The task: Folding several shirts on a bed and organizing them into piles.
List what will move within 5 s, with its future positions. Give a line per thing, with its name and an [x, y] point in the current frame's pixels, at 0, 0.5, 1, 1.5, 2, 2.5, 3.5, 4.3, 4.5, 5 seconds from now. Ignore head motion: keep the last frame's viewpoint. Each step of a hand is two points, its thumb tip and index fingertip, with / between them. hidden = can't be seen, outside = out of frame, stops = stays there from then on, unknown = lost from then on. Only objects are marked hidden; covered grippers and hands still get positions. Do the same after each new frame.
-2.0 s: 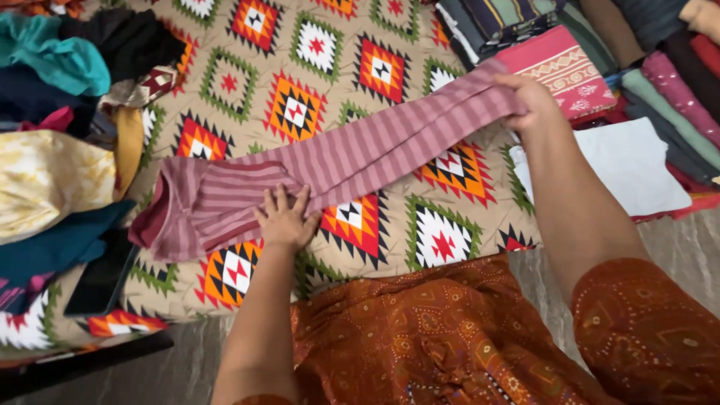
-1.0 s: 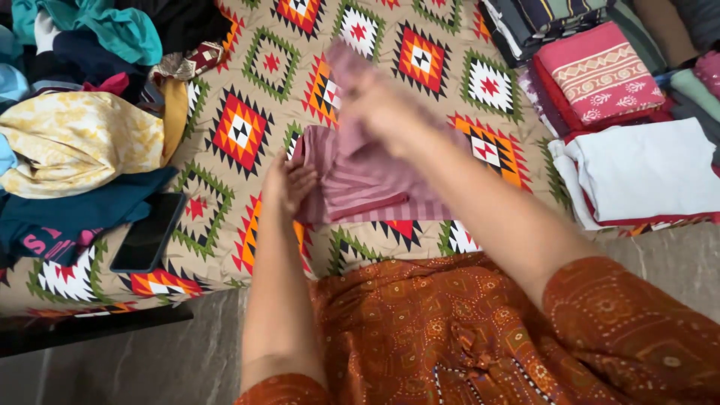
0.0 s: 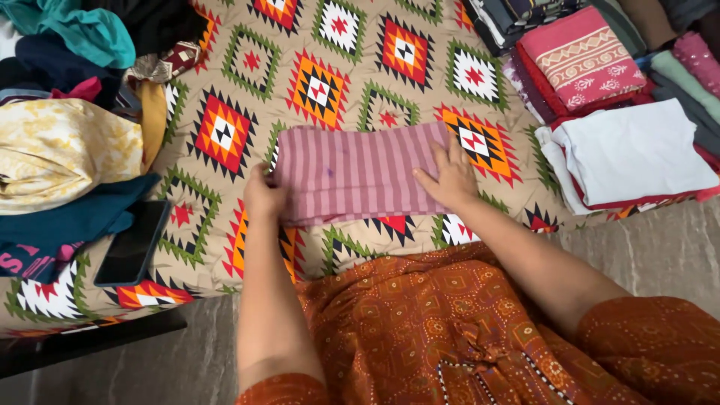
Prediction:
pink striped polo shirt: [360, 172] [365, 169] [403, 158] [376, 170] [373, 173] [404, 158] [411, 170] [376, 171] [370, 174] [371, 167]
left hand: [288, 185]/[271, 161] [369, 186]/[352, 157] [455, 205]/[430, 162] [330, 154]/[349, 162] [347, 173]/[334, 167] [452, 125]/[449, 106] [429, 179]/[420, 145] [357, 172]/[347, 166] [344, 174]/[328, 167] [332, 175]/[324, 177]
right hand: [415, 172]/[433, 140] [434, 173]/[449, 132] [483, 133]/[470, 90] [350, 202]/[338, 177] [373, 179]/[380, 146] [480, 121]/[450, 117] [490, 122]/[469, 118] [368, 156]/[374, 135] [369, 170]/[376, 143] [390, 145]/[393, 150]

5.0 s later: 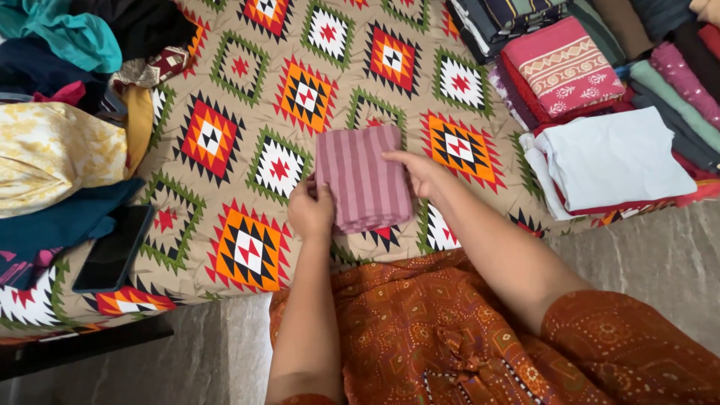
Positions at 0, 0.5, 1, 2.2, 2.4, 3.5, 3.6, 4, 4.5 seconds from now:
pink striped polo shirt: [362, 178] [360, 70] [380, 178] [391, 178] [392, 181] [377, 175] stops
left hand: [324, 185]/[315, 187] [297, 172]/[309, 176] [337, 177]/[324, 178] [386, 139]/[390, 123] [392, 142]/[395, 130] [335, 154]/[340, 147] [335, 162]/[347, 152] [357, 166]/[361, 161] [375, 177]/[370, 173]
right hand: [382, 156]/[385, 161] [376, 141]/[378, 101] [402, 227]/[385, 189] [423, 165]/[424, 144] [431, 163]/[427, 139] [402, 155]/[413, 127] [400, 159]/[400, 128] [396, 162]/[396, 148] [396, 160]/[384, 154]

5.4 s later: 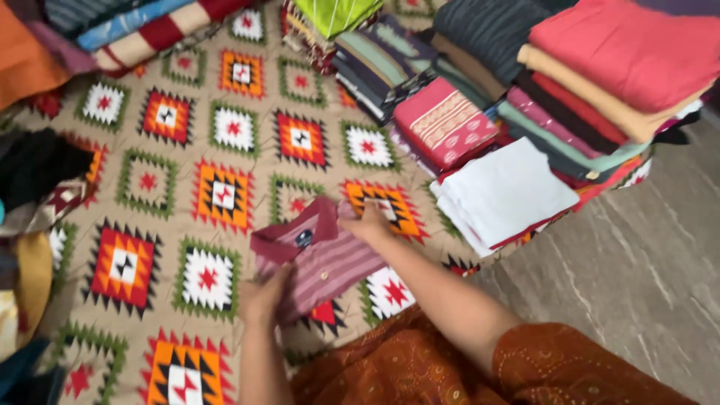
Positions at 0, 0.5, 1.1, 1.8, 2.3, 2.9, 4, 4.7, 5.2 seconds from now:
pink striped polo shirt: [315, 256] [323, 223] outside outside outside outside outside hidden hidden
left hand: [290, 267]/[267, 271] [288, 222]/[285, 220] outside [381, 32]/[361, 7] outside outside [280, 132]/[268, 123] outside outside
right hand: [340, 223]/[364, 204] [347, 211]/[340, 201] [415, 24]/[408, 18] [405, 34]/[402, 33] outside outside [281, 119]/[280, 103] [80, 248]/[53, 236] [57, 244]/[40, 236]

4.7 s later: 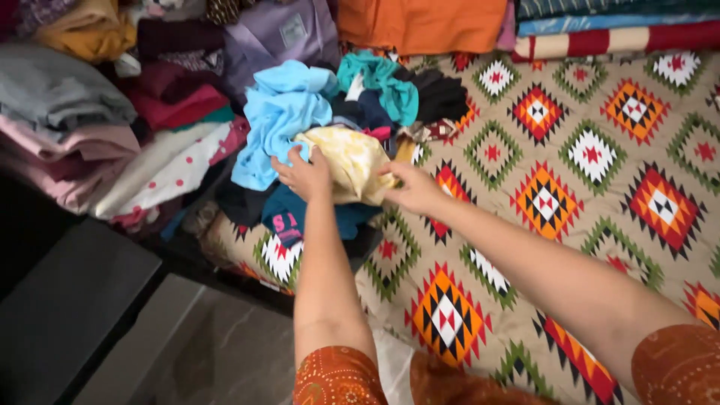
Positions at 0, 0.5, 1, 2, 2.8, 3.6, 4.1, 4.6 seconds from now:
light blue polo shirt: [281, 115] [288, 113] [472, 145] [569, 246] [529, 235] [504, 231] [500, 241] [453, 260]
left hand: [318, 148]/[288, 146] [297, 122]/[298, 112] [425, 194]/[458, 201] [395, 190]/[404, 188] [481, 287]/[472, 278] [491, 272]/[494, 257] [497, 367]/[512, 354] [385, 201]/[384, 201]
right hand: [385, 191]/[380, 173] [380, 181]/[375, 169] [554, 123]/[519, 129] [691, 293]/[678, 261] [588, 265]/[586, 250] [517, 300]/[533, 297] [534, 239]/[523, 236] [488, 257]/[482, 247]

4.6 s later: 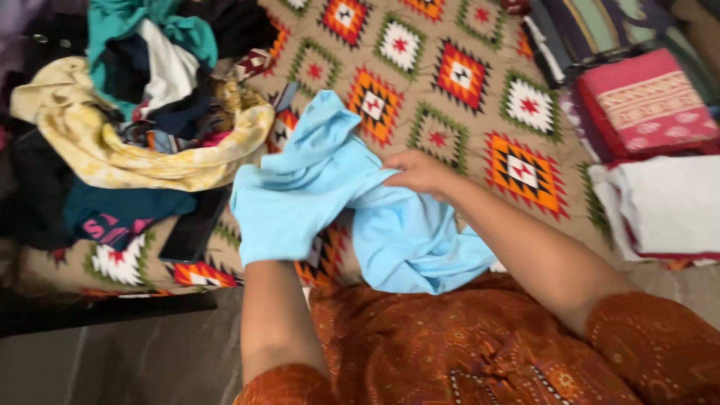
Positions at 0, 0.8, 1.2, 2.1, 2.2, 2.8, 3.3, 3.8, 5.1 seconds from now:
light blue polo shirt: [349, 202] [407, 153] [373, 128] [373, 128] [373, 128] [373, 128] [413, 170] [415, 167] [446, 131]
yellow and white patterned garment: [135, 158] [105, 178] [38, 201] [153, 177] stops
dark teal shirt with pink print: [118, 211] [118, 211] [118, 211] [74, 221] [64, 221] [113, 227] stops
black smartphone: [196, 225] [196, 225] [196, 225] [196, 225] [196, 225] [182, 209] [219, 218] [195, 241] [195, 241]
maroon and cream patterned cloth: [248, 64] [248, 64] [248, 64] [235, 85] [224, 83] [221, 89] stops
navy, black and white garment: [174, 84] [138, 91] [104, 106] [127, 109] stops
left hand: [267, 168]/[269, 167] [114, 138]/[120, 121] [108, 172]/[106, 166] [169, 203]/[133, 204] [117, 193]/[96, 187] [224, 212]/[191, 209] [229, 231]/[195, 220] [298, 181]/[268, 169] [236, 45]/[257, 38]
right hand: [384, 181]/[376, 174] [324, 189]/[314, 156] [259, 198]/[238, 178] [257, 133]/[254, 99] [238, 131]/[241, 107] [311, 204]/[291, 179] [446, 170]/[449, 151] [449, 173]/[443, 162] outside/[606, 17]

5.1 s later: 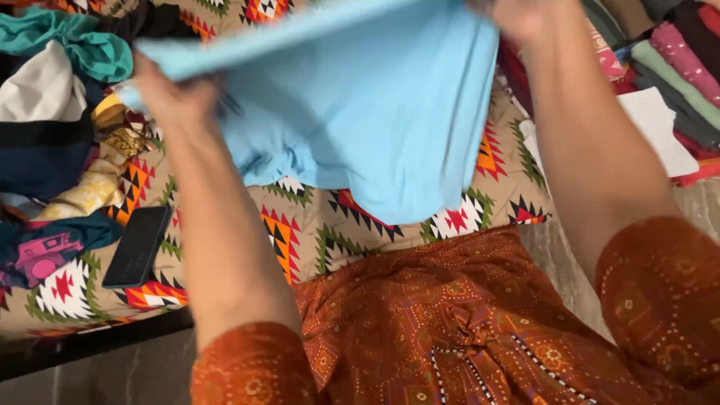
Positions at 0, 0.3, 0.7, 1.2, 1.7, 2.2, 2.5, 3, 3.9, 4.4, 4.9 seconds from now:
light blue polo shirt: [354, 107] [215, 38] [340, 114] [351, 121] [343, 131] [355, 154] [365, 157] [338, 141] [354, 155] [355, 166] [359, 162]
left hand: [138, 52]/[160, 42] [8, 62]/[24, 3] [267, 210]/[276, 202] [269, 190]/[264, 189] [234, 217]/[226, 198] [226, 141]/[210, 142] [252, 83]/[245, 77] [143, 42]/[148, 53] [225, 167]/[233, 161] [262, 197]/[243, 180] [233, 168]/[227, 160]

